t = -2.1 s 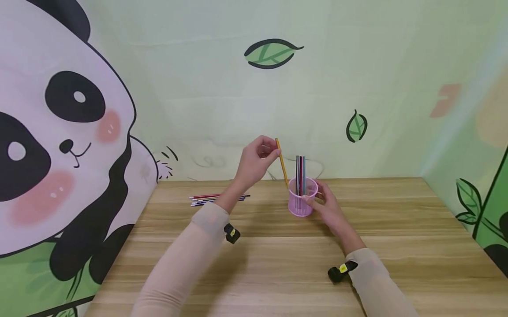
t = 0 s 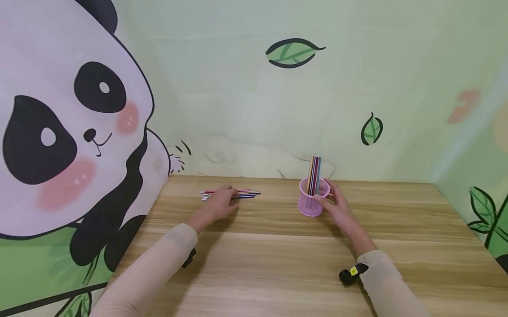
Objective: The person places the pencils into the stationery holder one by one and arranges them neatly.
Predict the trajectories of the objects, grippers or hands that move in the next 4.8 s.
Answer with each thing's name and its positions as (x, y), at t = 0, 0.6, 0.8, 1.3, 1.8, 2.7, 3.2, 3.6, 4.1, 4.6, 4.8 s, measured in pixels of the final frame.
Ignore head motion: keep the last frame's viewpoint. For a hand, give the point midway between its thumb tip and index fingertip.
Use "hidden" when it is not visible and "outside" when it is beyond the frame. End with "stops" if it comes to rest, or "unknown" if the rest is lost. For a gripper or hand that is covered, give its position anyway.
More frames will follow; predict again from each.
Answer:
dark gray pencil: hidden hidden hidden (228, 201) (228, 206) (251, 197) (289, 174) (300, 163) (301, 166) (304, 179) (306, 182)
left hand: (237, 198) (245, 194) (245, 194) (246, 197) (246, 199) (262, 185) (283, 159) (289, 148) (292, 149) (297, 160) (300, 164)

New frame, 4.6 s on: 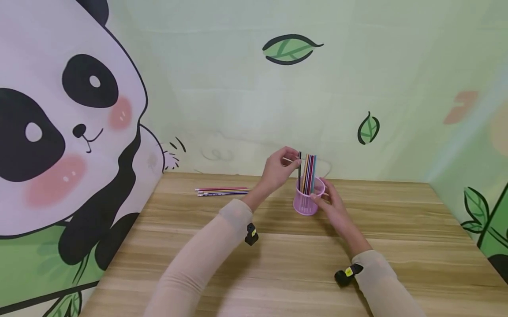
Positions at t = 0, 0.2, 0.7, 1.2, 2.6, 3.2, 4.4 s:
left hand: (293, 158) (296, 163) (289, 172) (255, 182) (234, 195) stops

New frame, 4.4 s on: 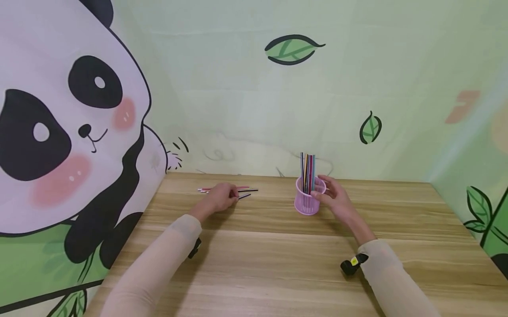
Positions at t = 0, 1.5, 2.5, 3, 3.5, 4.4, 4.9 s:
dark blue pencil: (227, 203) (293, 160) (299, 177) (304, 178) stops
left hand: (236, 195) (289, 151) (291, 165) (290, 175) (257, 179) (242, 190) (242, 191)

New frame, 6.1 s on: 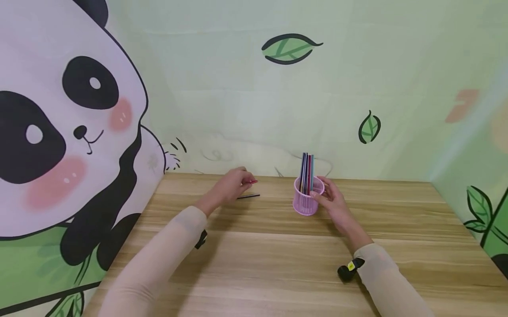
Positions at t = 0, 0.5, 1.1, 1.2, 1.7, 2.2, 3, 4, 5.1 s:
red pencil: (235, 188) (262, 164) (299, 156) (299, 155) (295, 164) (298, 177) stops
left hand: (250, 182) (272, 161) (292, 138) (292, 137) (288, 144) (292, 157) (271, 177) (243, 198) (240, 198)

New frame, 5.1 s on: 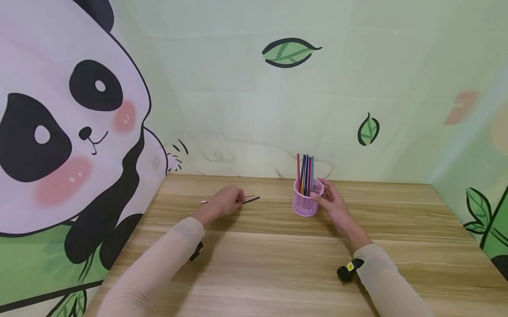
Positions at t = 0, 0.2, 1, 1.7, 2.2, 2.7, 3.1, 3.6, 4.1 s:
black pencil: (234, 205) (239, 203) (287, 176) (309, 161) (309, 179) (310, 184) (316, 181) stops
left hand: (241, 199) (243, 197) (285, 172) (302, 155) (302, 171) (303, 178) (298, 180) (260, 177) (230, 173)

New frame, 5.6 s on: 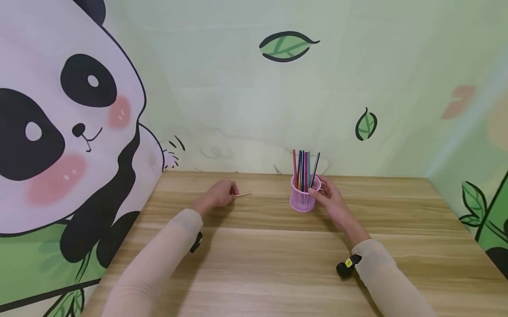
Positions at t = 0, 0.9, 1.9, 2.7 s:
yellow pencil with eraser: (226, 198) (261, 176) (294, 155) (300, 176)
left hand: (234, 193) (263, 170) (288, 149) (292, 167)

